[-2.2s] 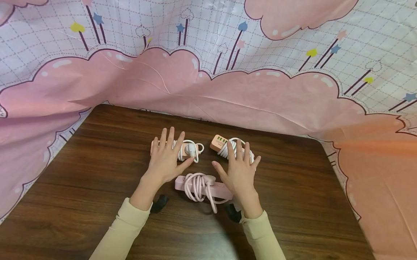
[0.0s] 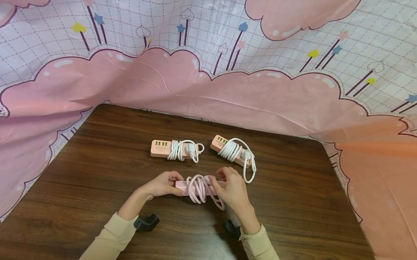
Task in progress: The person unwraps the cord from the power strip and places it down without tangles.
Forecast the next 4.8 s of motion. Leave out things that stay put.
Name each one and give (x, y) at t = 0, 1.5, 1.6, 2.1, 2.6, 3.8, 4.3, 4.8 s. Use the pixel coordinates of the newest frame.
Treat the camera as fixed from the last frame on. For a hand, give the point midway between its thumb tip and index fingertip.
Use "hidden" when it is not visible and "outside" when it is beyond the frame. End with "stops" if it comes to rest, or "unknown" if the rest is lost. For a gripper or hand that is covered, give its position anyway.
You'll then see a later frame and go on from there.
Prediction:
pink power strip with pink cord: (205, 188) (205, 179) (205, 178) (208, 175) (210, 179) (199, 156) (198, 160) (187, 140)
left hand: (187, 188) (191, 180) (191, 179) (193, 176) (196, 180) (179, 159) (179, 161) (166, 143)
right hand: (217, 175) (216, 175) (216, 174) (220, 173) (223, 180) (249, 176) (287, 164) (308, 201)

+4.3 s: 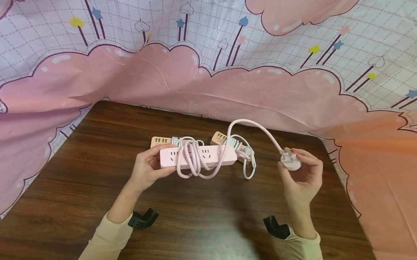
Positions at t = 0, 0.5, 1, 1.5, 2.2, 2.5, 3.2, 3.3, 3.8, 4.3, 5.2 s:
pink power strip with pink cord: (199, 156) (187, 136) (189, 134) (194, 135) (201, 139) (202, 139) (205, 154) (204, 154) (196, 143) (195, 146) (174, 133)
left hand: (179, 157) (167, 140) (167, 136) (171, 137) (177, 140) (179, 141) (180, 150) (180, 150) (175, 143) (171, 144) (151, 133)
right hand: (288, 160) (308, 197) (278, 212) (267, 215) (237, 189) (209, 175) (242, 151) (248, 149) (259, 165) (270, 155) (326, 178)

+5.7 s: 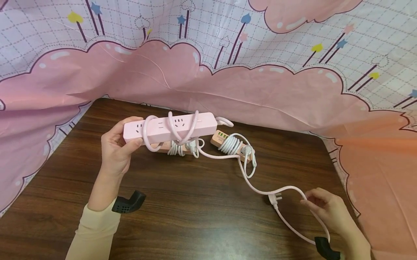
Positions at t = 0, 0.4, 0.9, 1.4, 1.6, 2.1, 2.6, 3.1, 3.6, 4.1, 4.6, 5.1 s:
pink power strip with pink cord: (171, 128) (173, 131) (178, 133) (184, 137) (186, 137) (188, 138) (188, 139) (188, 143) (182, 137) (184, 138) (189, 150) (184, 145)
left hand: (147, 129) (149, 130) (154, 132) (159, 135) (161, 136) (163, 136) (162, 137) (162, 139) (158, 135) (157, 135) (163, 142) (161, 140)
right hand: (303, 200) (295, 205) (288, 211) (288, 207) (282, 196) (243, 168) (231, 167) (260, 154) (275, 172) (248, 171) (285, 140) (310, 147)

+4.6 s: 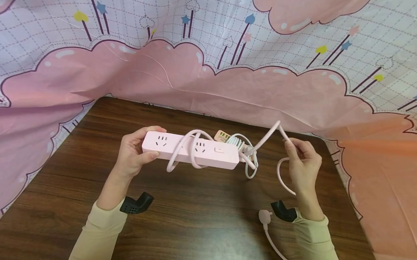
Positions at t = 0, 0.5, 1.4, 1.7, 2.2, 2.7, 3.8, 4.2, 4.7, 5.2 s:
pink power strip with pink cord: (192, 149) (187, 144) (158, 121) (161, 123) (168, 126) (179, 133) (166, 139) (151, 139) (98, 141) (82, 163)
left hand: (166, 141) (164, 139) (134, 122) (136, 123) (142, 125) (153, 130) (142, 134) (128, 136) (77, 140) (63, 161)
right hand: (287, 141) (313, 148) (297, 192) (286, 196) (278, 198) (269, 195) (252, 155) (279, 173) (269, 202) (278, 192)

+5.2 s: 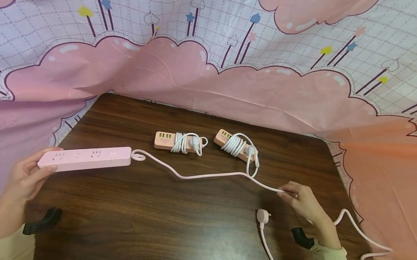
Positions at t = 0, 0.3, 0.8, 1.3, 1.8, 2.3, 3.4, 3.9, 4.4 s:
pink power strip with pink cord: (86, 159) (87, 169) (104, 175) (113, 173) (120, 171) (122, 174) (138, 164) stops
left hand: (65, 157) (67, 168) (86, 179) (97, 184) (103, 185) (105, 186) (154, 137) (165, 137) (170, 139)
right hand: (279, 192) (279, 192) (260, 197) (248, 201) (241, 199) (234, 194) (217, 169) (211, 149) (206, 143)

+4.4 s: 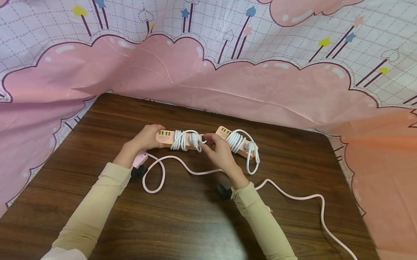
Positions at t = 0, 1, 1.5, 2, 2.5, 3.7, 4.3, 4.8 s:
peach power strip with white cord: (179, 139) (180, 130) (197, 134) (209, 138) (209, 139) (212, 154) stops
left hand: (169, 137) (168, 133) (182, 136) (194, 139) (195, 141) (199, 151) stops
right hand: (205, 140) (209, 130) (218, 129) (229, 134) (232, 135) (234, 157) (232, 157) (230, 156)

